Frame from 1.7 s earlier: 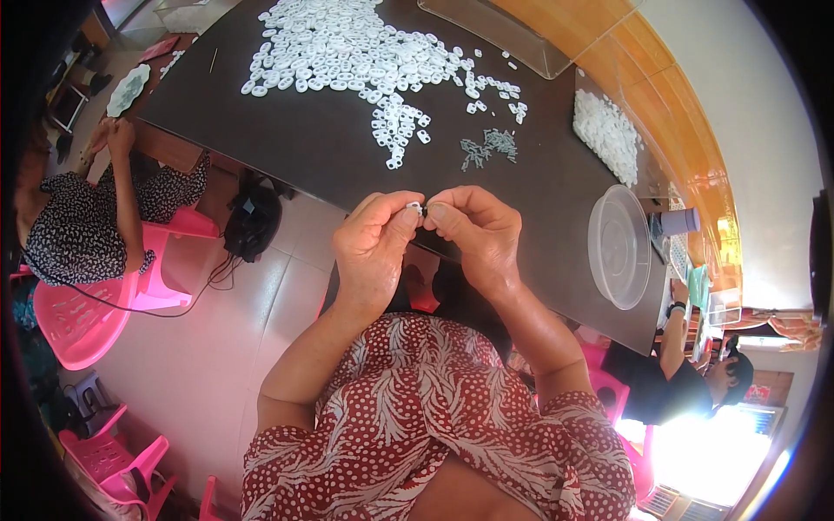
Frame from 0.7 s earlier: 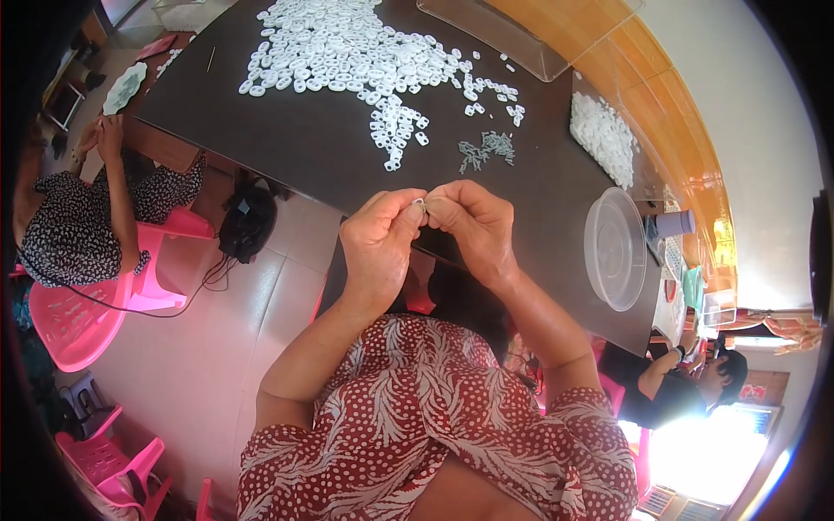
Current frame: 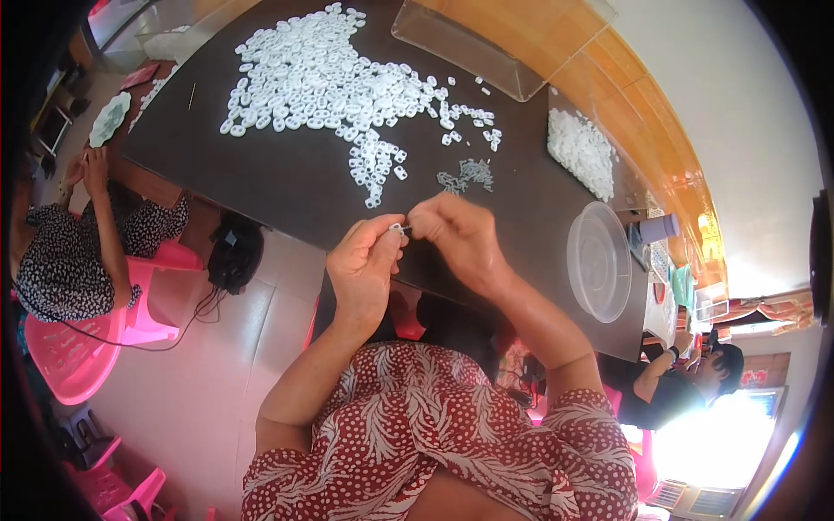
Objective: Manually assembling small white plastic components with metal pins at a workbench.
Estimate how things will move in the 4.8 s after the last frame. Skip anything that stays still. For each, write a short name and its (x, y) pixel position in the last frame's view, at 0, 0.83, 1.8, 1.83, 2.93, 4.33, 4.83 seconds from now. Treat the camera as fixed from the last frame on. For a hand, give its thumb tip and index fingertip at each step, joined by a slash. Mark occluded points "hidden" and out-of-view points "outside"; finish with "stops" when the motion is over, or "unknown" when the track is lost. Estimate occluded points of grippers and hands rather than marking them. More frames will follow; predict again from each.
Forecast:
small white plastic piece: (396, 229) (406, 222) (387, 217) (387, 218) (390, 242) (396, 252) (393, 254)
white oval plastic piece: hidden (435, 123) (413, 205) (411, 207) (398, 234) (397, 242) (392, 245)
left hand: (397, 233)/(403, 222) (407, 225)/(411, 211) (388, 223)/(392, 205) (386, 224)/(390, 204) (392, 245)/(391, 224) (388, 253)/(390, 227) (386, 255)/(387, 228)
right hand: (427, 211)/(424, 214) (441, 128)/(449, 127) (425, 199)/(415, 207) (425, 201)/(415, 211) (412, 232)/(411, 245) (403, 259)/(405, 235) (395, 265)/(396, 237)

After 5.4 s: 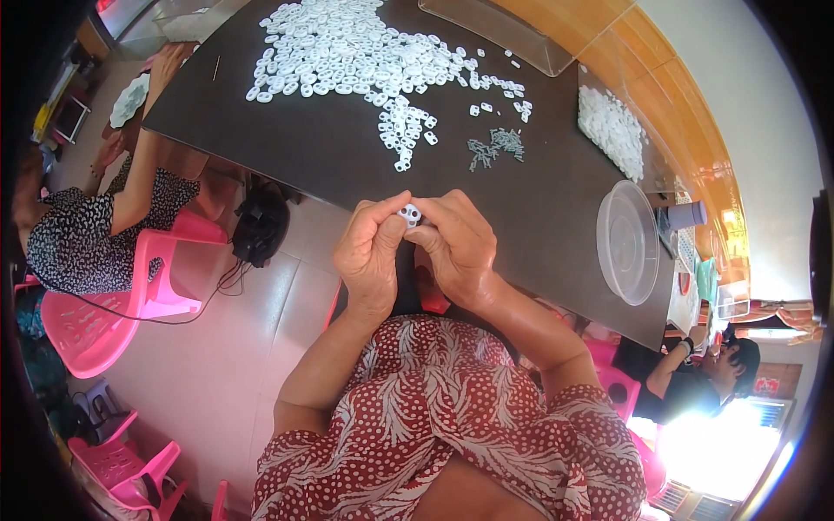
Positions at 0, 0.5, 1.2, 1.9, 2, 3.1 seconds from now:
small white plastic piece: (410, 220) (400, 229) (392, 233) (388, 231) (388, 230) (398, 235)
white oval plastic piece: (410, 212) (401, 221) (393, 225) (390, 226) (389, 225) (398, 229)
left hand: (399, 216)/(403, 198) (389, 225)/(392, 205) (378, 229)/(383, 210) (376, 229)/(383, 213) (375, 228)/(382, 213) (380, 233)/(387, 218)
right hand: (410, 232)/(417, 202) (398, 238)/(407, 208) (388, 238)/(400, 207) (387, 234)/(399, 210) (387, 232)/(398, 208) (391, 235)/(404, 213)

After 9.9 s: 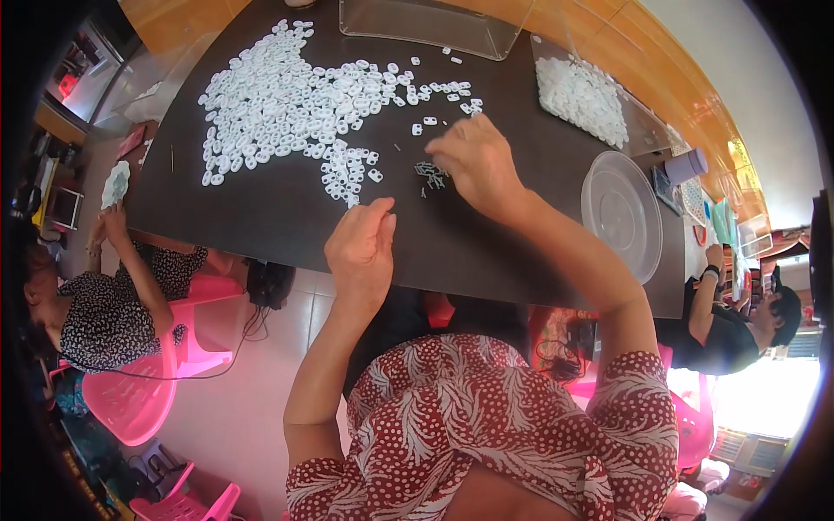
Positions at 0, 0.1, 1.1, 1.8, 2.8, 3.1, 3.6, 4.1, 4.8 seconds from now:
small metal pin: (397, 147) (397, 147) hidden hidden (444, 215) (435, 237) (421, 256) (408, 266) (403, 263)
small white plastic piece: (417, 129) (417, 129) (417, 129) (417, 129) (427, 214) (422, 235) (412, 251) (403, 258) (398, 256)
left hand: (390, 219)/(390, 205) (389, 221)/(388, 205) (424, 217)/(427, 227) (391, 137)/(407, 118) (423, 211)/(426, 206) (420, 235)/(421, 229) (411, 254)/(412, 247) (402, 262)/(399, 252) (400, 260)/(398, 248)
right hand: (439, 156)/(435, 150) (418, 137)/(417, 131) (437, 229)/(443, 223) (480, 209)/(485, 204) (456, 214)/(454, 206) (446, 238)/(441, 230) (433, 252)/(429, 246) (423, 261)/(421, 259) (423, 256)/(420, 254)

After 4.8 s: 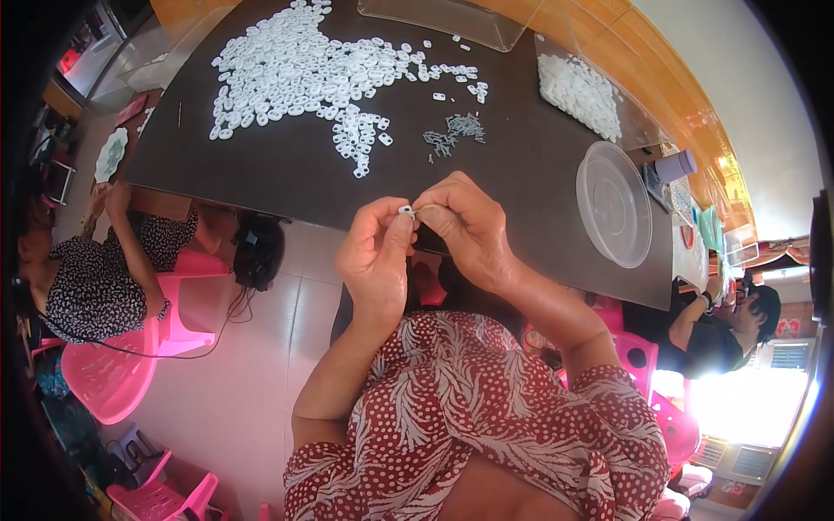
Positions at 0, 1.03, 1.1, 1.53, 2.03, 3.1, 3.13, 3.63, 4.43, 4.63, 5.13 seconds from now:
small metal pin: (414, 211) (415, 195) (416, 196) (417, 198) hidden (409, 194) (409, 196) (405, 205) hidden hidden hidden
white oval plastic piece: hidden hidden hidden hidden (422, 86) (418, 178) (418, 180) (410, 194) (405, 198) (402, 199) (399, 201)
right hand: (430, 211)/(428, 209) (450, 96)/(445, 91) (450, 98)/(445, 93) (439, 73)/(437, 71) (430, 92)/(427, 86) (426, 175)/(420, 169) (427, 176)/(421, 170) (421, 192)/(416, 183) (418, 201)/(412, 191) stops

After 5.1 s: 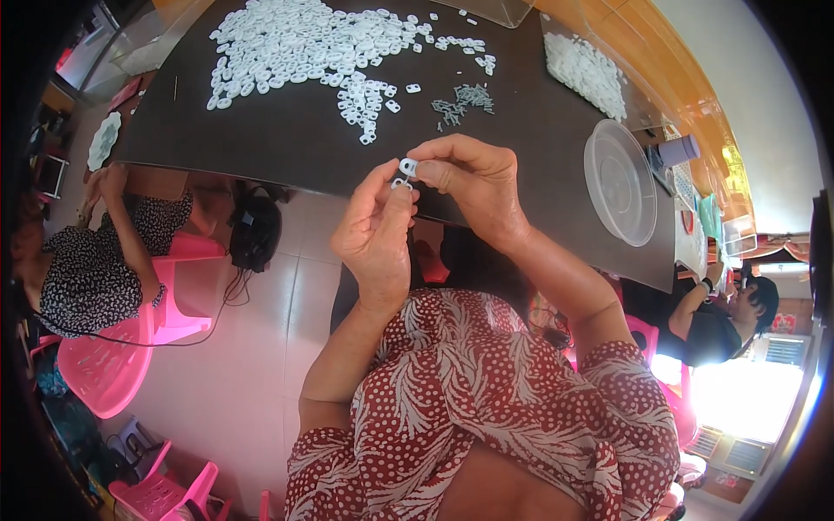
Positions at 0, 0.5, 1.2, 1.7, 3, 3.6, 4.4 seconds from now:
small white plastic piece: (401, 184) (398, 184) (397, 182) (403, 189) (399, 192) (402, 178) (427, 153)
white oval plastic piece: (408, 167) (399, 173) (397, 172) (404, 177) (399, 183) (403, 172) (430, 149)
left hand: (403, 188)/(393, 161) (399, 188)/(389, 162) (389, 182)/(385, 159) (388, 187)/(389, 164) (385, 196)/(384, 173) (391, 181)/(390, 164) (406, 167)/(403, 140)
right hand: (425, 167)/(416, 158) (415, 172)/(408, 163) (406, 187)/(400, 168) (413, 198)/(407, 169) (407, 197)/(404, 167) (413, 179)/(409, 157) (445, 154)/(447, 138)

